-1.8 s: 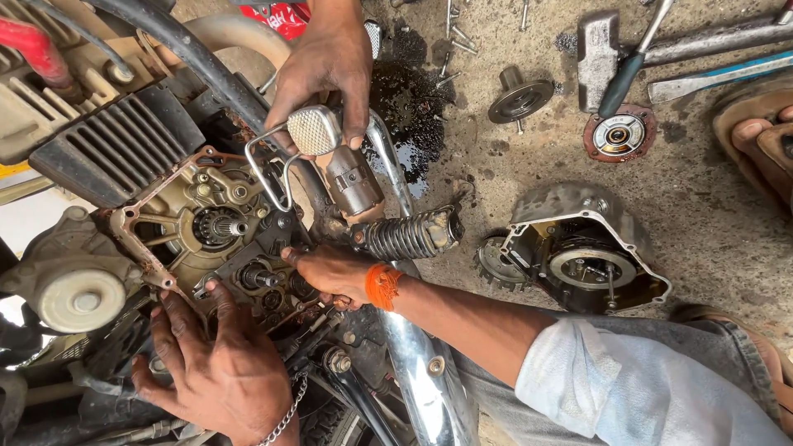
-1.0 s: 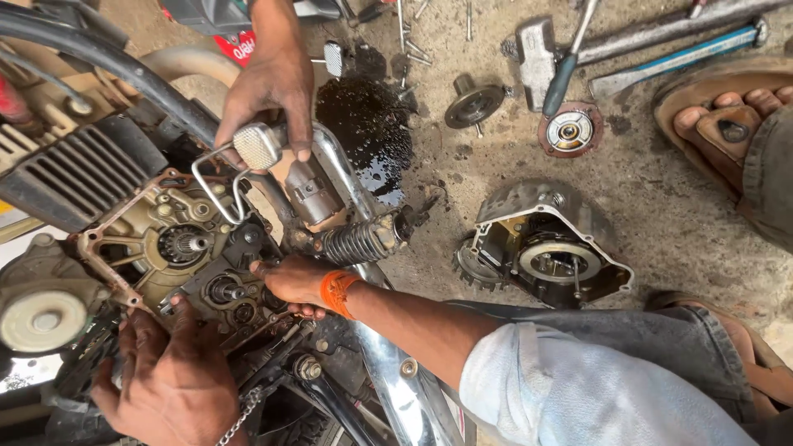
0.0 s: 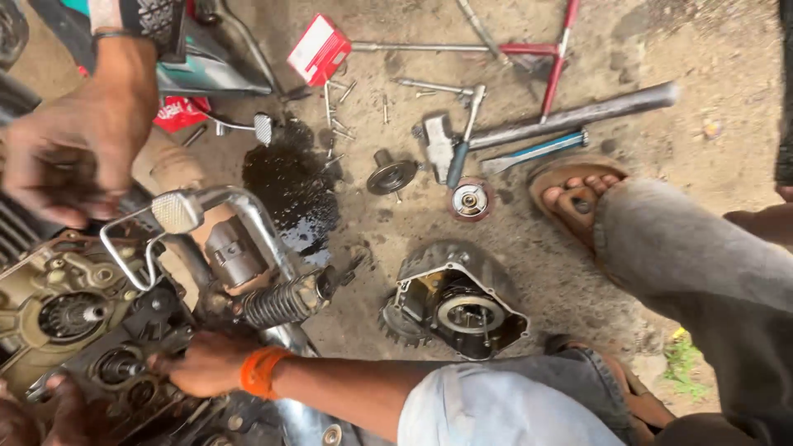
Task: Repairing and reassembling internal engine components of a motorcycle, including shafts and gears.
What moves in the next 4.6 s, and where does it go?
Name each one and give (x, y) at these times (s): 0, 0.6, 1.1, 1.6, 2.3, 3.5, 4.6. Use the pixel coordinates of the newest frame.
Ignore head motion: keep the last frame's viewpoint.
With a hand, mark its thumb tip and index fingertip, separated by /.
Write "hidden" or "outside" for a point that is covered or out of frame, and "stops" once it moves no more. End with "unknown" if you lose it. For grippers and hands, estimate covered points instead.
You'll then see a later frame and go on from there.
flat dark gear shift linkage arm: (114, 337) (63, 347) (77, 344) (99, 334) (108, 331) (100, 347) (75, 366)
left hand: (124, 370)/(88, 353) (48, 402)/(37, 384) (43, 419)/(31, 381) (63, 389)/(51, 367) (89, 392)/(52, 363) (75, 400)/(23, 392) (54, 420)/outside
right hand: (154, 356)/(219, 388) (424, 103)/(428, 122) (500, 85)/(500, 86) (278, 185)/(283, 192) (178, 307)/(196, 295) (159, 354)/(175, 349) (78, 380)/(78, 369)

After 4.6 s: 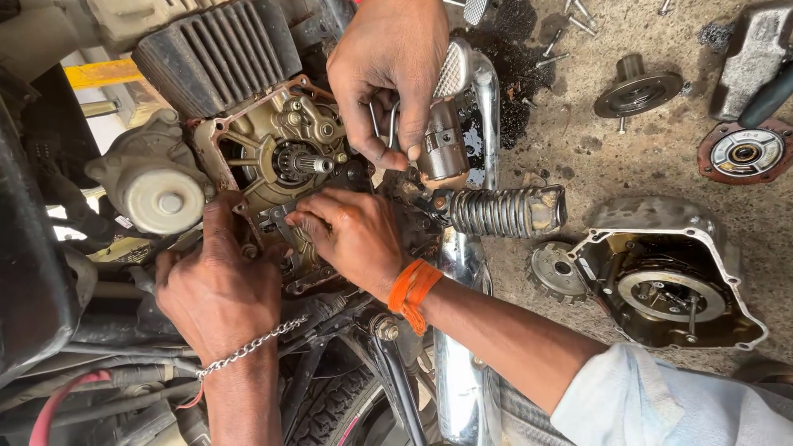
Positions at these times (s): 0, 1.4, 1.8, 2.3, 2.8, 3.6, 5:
flat dark gear shift linkage arm: (297, 206) (312, 198) (305, 203) (306, 216) (304, 214) (308, 214) (290, 222)
left hand: (279, 245)/(237, 198) (277, 248)/(224, 190) (274, 243)/(208, 206) (276, 249)/(209, 215) (263, 248)/(234, 243) (365, 344)/(344, 347) (385, 412)/(347, 424)
right hand: (297, 219)/(297, 209) (359, 204)/(357, 189) (346, 207)/(361, 160) (360, 212)/(352, 178) (349, 222)/(349, 197) (348, 238)/(351, 213) (792, 182)/outside

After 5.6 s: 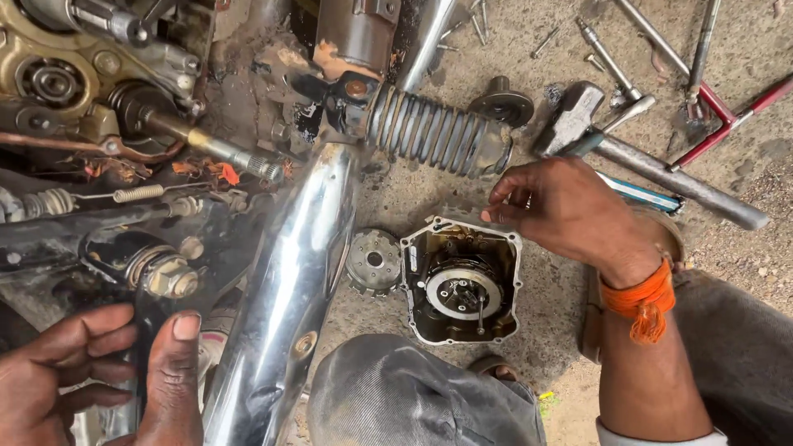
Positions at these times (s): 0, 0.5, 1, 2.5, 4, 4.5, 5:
right hand: (498, 219)/(502, 207) (408, 318)/(416, 298) (437, 324)/(429, 306) outside outside unknown

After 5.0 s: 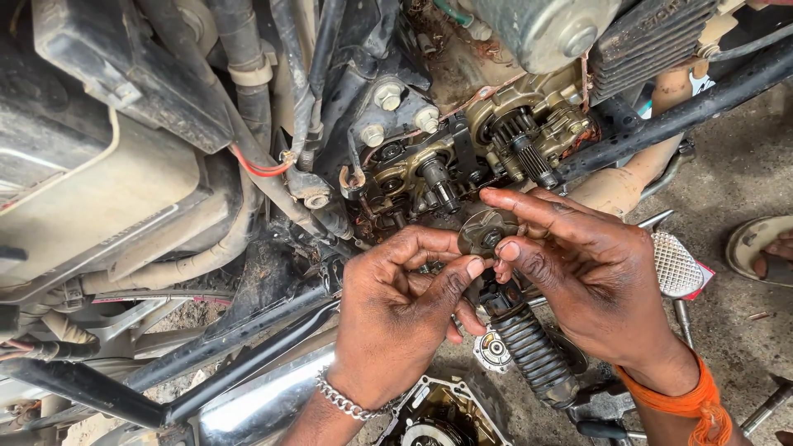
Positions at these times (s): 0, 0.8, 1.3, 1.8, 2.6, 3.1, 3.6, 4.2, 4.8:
small round metal cam plate: (488, 234) (487, 246) (492, 262) (488, 263) (504, 276) (495, 281) (491, 287) (488, 289) (469, 265)
left hand: (476, 269)/(474, 253) (481, 286)/(470, 275) (496, 295)/(487, 294) (497, 300)/(486, 298) (509, 310)/(498, 307) (505, 318)/(492, 317) (498, 318)/(491, 317) (484, 317)/(475, 316) (457, 297)/(453, 290)
right hand: (504, 253)/(495, 195) (484, 270)/(509, 245) (501, 283)/(514, 256) (510, 291)/(510, 257) (504, 302)/(523, 272) (509, 311)/(518, 283) (507, 317)/(501, 287) (544, 322)/(540, 317) (489, 271)/(481, 250)

